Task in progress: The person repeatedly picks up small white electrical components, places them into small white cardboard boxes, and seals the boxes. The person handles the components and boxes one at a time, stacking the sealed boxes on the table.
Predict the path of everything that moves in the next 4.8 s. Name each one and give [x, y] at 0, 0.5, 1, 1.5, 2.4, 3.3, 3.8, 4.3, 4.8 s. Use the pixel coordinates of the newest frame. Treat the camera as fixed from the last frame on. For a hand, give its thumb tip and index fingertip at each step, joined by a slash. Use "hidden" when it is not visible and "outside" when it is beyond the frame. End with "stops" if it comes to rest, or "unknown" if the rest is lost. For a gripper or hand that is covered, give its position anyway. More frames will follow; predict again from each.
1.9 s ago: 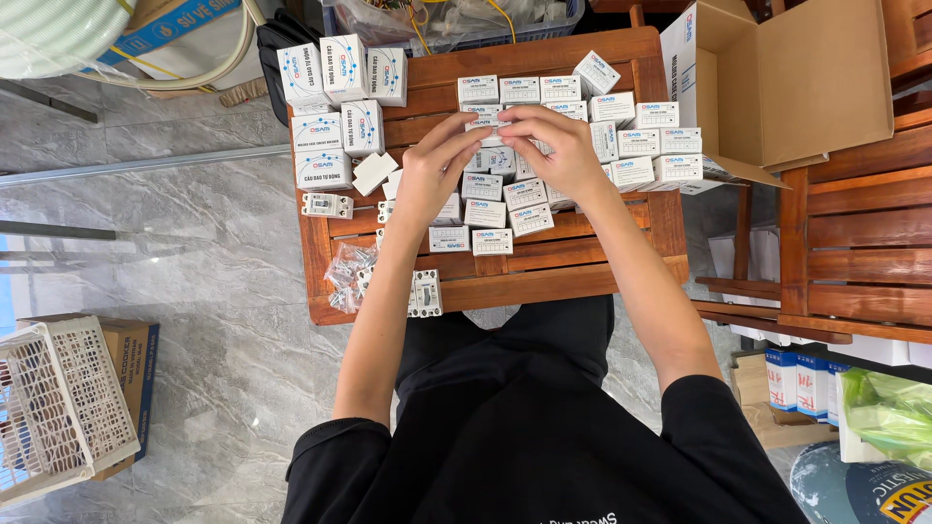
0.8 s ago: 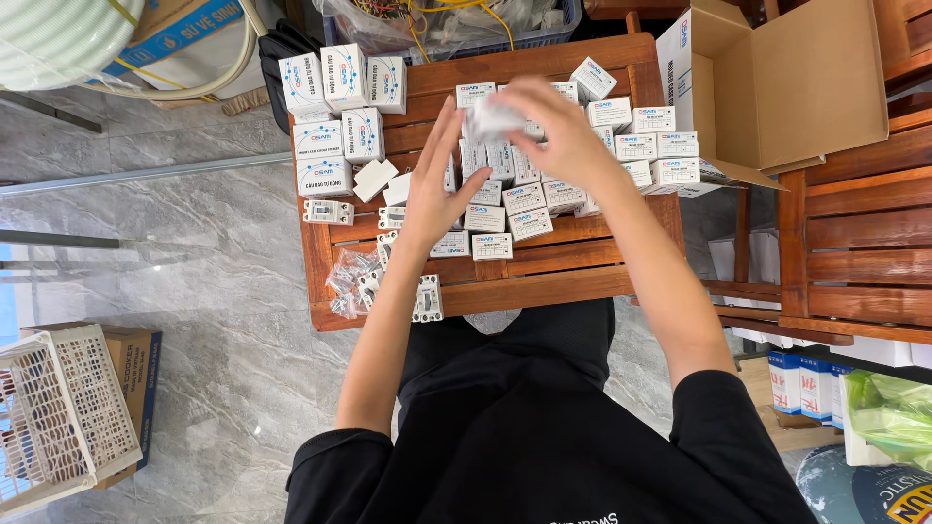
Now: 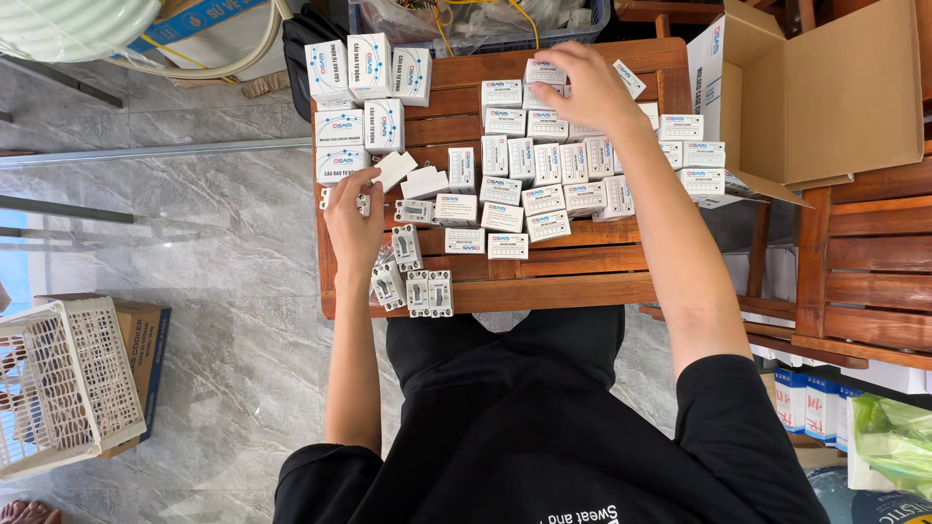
small white printed cardboard box: [368, 63] [368, 63] [378, 64] [464, 115] [492, 161] [480, 141] [496, 148] [519, 151] [500, 162]
left hand: [372, 185]/[378, 174] [371, 148]/[360, 140] [399, 90]/[363, 71] [444, 157]/[423, 111] [479, 173]/[478, 136] [475, 137]/[467, 92] [489, 133]/[464, 103] [482, 161]/[506, 160] [474, 143]/[475, 153]
right hand: [534, 90]/[537, 61] [519, 140]/[512, 139] [518, 160]/[510, 155] [519, 124]/[511, 86] [518, 169]/[515, 126] [516, 149]/[518, 121] [526, 147]/[525, 119] [553, 126]/[546, 113] [497, 161]/[522, 135]

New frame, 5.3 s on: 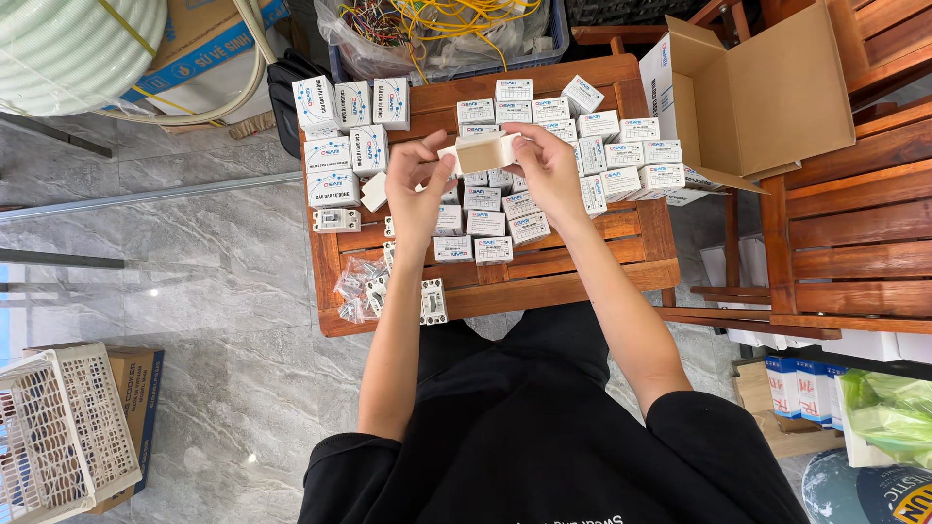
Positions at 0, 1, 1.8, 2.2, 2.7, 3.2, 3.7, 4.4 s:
small white printed cardboard box: [479, 154] [489, 185] stops
white circuit breaker: [376, 191] [380, 189] [396, 166] [454, 156] [469, 151] [476, 133] [474, 137] [484, 130]
left hand: [449, 155]/[430, 149] [379, 204]/[374, 191] [384, 183]/[377, 157] [467, 189]/[419, 128] [471, 164]/[461, 137] [481, 163]/[443, 96] [469, 155]/[440, 105] [434, 151]/[437, 113]
right hand: [520, 140]/[504, 126] [528, 184]/[515, 158] [489, 153]/[487, 124] [446, 171]/[465, 117] [487, 138]/[504, 99] [499, 134]/[489, 119] [489, 147]/[491, 125] [496, 138]/[498, 122]

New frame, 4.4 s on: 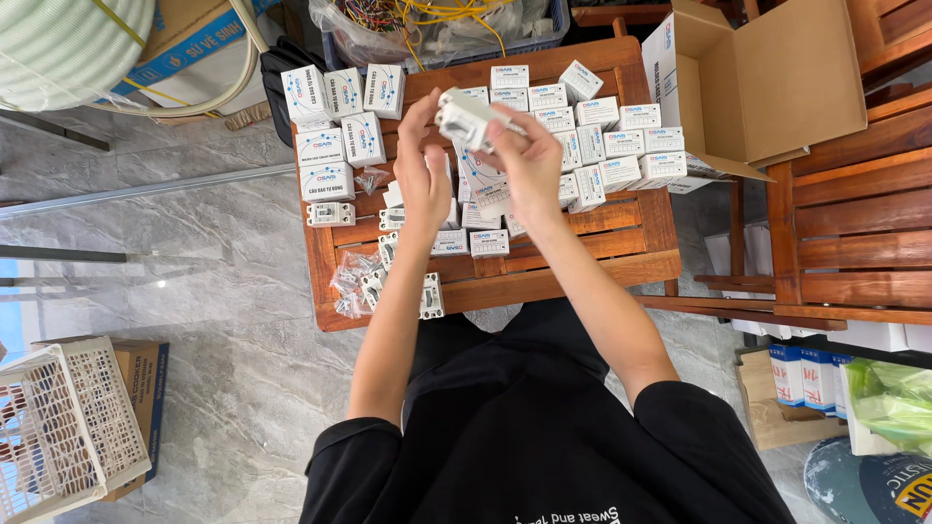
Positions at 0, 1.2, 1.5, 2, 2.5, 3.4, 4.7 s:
small white printed cardboard box: [482, 176] [471, 148] [474, 152] [475, 148] [471, 150] [480, 151] [496, 143]
white circuit breaker: [475, 121] [498, 148] [500, 149] [520, 112] [514, 114] [498, 128] [501, 141]
left hand: [423, 144]/[425, 104] [487, 186]/[481, 127] [485, 187]/[480, 120] [476, 171]/[476, 128] [482, 174]/[479, 120] [484, 166]/[487, 108] [372, 191]/[369, 179]
right hand: [488, 129]/[490, 112] [518, 117]/[517, 111] [500, 137]/[511, 126] [550, 114]/[528, 81] [492, 152]/[518, 83] [489, 143]/[490, 114] [497, 169]/[514, 137]

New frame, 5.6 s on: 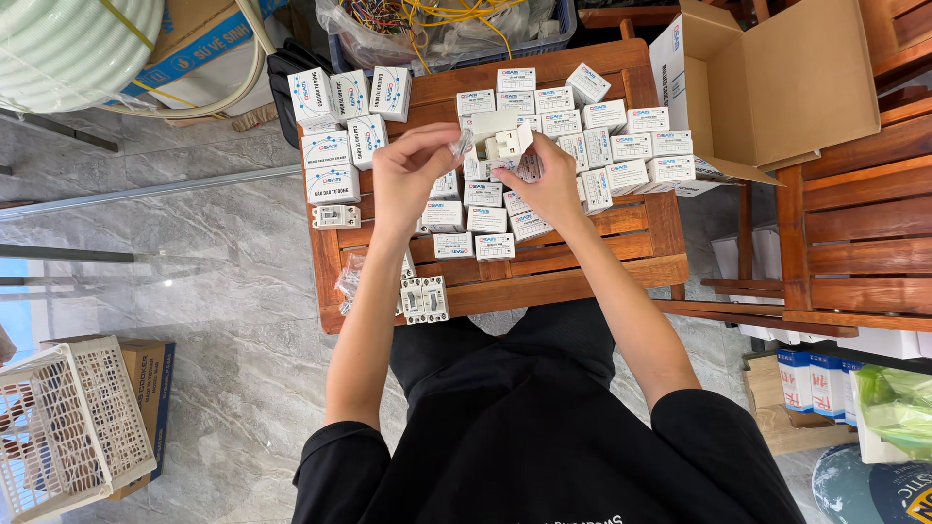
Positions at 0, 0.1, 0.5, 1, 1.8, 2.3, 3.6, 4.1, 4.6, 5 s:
small clear bag of screws: [462, 144] [466, 136] [467, 132] [493, 145] hidden hidden hidden hidden hidden hidden
left hand: [457, 156]/[459, 136] [458, 149]/[462, 129] [463, 145]/[456, 124] [487, 150]/[485, 139] [492, 172]/[473, 110] [490, 173]/[468, 118] [482, 148]/[480, 125] [479, 138]/[482, 123] [472, 132]/[483, 120] [477, 142]/[484, 130]
right hand: [496, 171]/[517, 138] [496, 172]/[516, 137] [486, 187]/[525, 115] [495, 162]/[495, 152] [493, 139]/[487, 139] [487, 147]/[491, 149] [503, 106]/[501, 98] [503, 133]/[500, 118] stops

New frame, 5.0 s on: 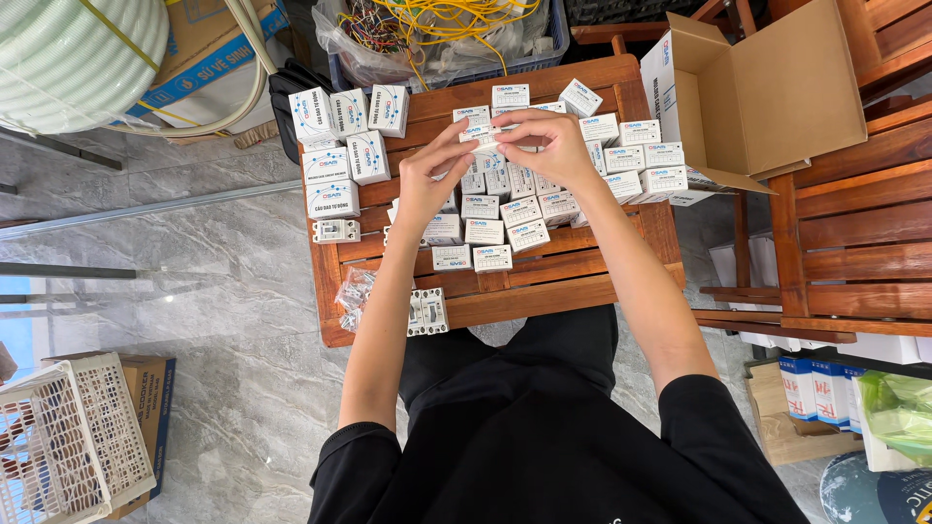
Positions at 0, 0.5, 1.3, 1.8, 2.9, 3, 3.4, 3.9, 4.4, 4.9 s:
small white printed cardboard box: [482, 143] [482, 144] [612, 92] stops
white circuit breaker: [387, 236] [387, 236] [387, 236] [387, 236] [393, 236] [382, 230] [407, 185] [451, 153] [459, 156] [456, 167]
left hand: [471, 154]/[477, 142] [478, 160]/[482, 154] [383, 179]/[386, 168] [360, 218]/[363, 210] [393, 233]/[384, 238] [387, 233]/[377, 234] [407, 187]/[405, 182] [467, 175]/[422, 132] [434, 167]/[427, 126] [459, 169]/[450, 129]
right hand: [498, 147]/[495, 136] [492, 151]/[497, 148] [610, 102]/[607, 86] [597, 71]/[605, 52] [477, 159]/[475, 157] [473, 165]/[466, 162] [438, 163]/[419, 155] [472, 171]/[468, 130] [466, 188]/[472, 140] [460, 195]/[474, 152]

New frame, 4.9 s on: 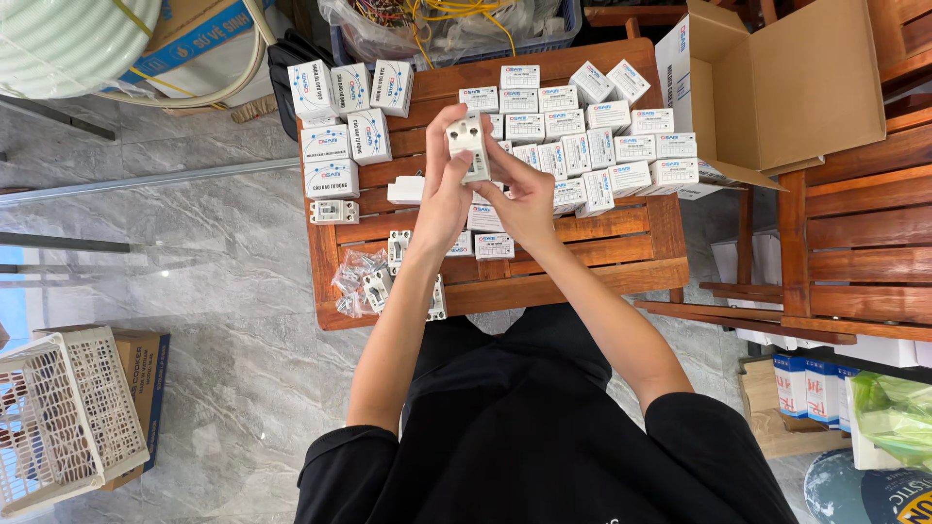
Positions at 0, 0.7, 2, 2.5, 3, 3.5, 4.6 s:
small white printed cardboard box: [310, 89] [310, 89] [440, 99] [493, 115] [488, 118] [484, 120] [471, 110]
white circuit breaker: [467, 148] [479, 161] [526, 170] stops
left hand: [469, 151]/[461, 108] [495, 163]/[471, 132] [429, 136]/[408, 76] [462, 139]/[458, 109] [465, 143]/[457, 115] [464, 149]/[455, 119] [465, 128]/[443, 92]
right hand: [468, 179]/[485, 134] [532, 156]/[492, 158] [521, 117]/[531, 72] [507, 108]/[507, 66] [507, 110]/[499, 80] [503, 115]/[495, 80] [489, 125]/[493, 92]

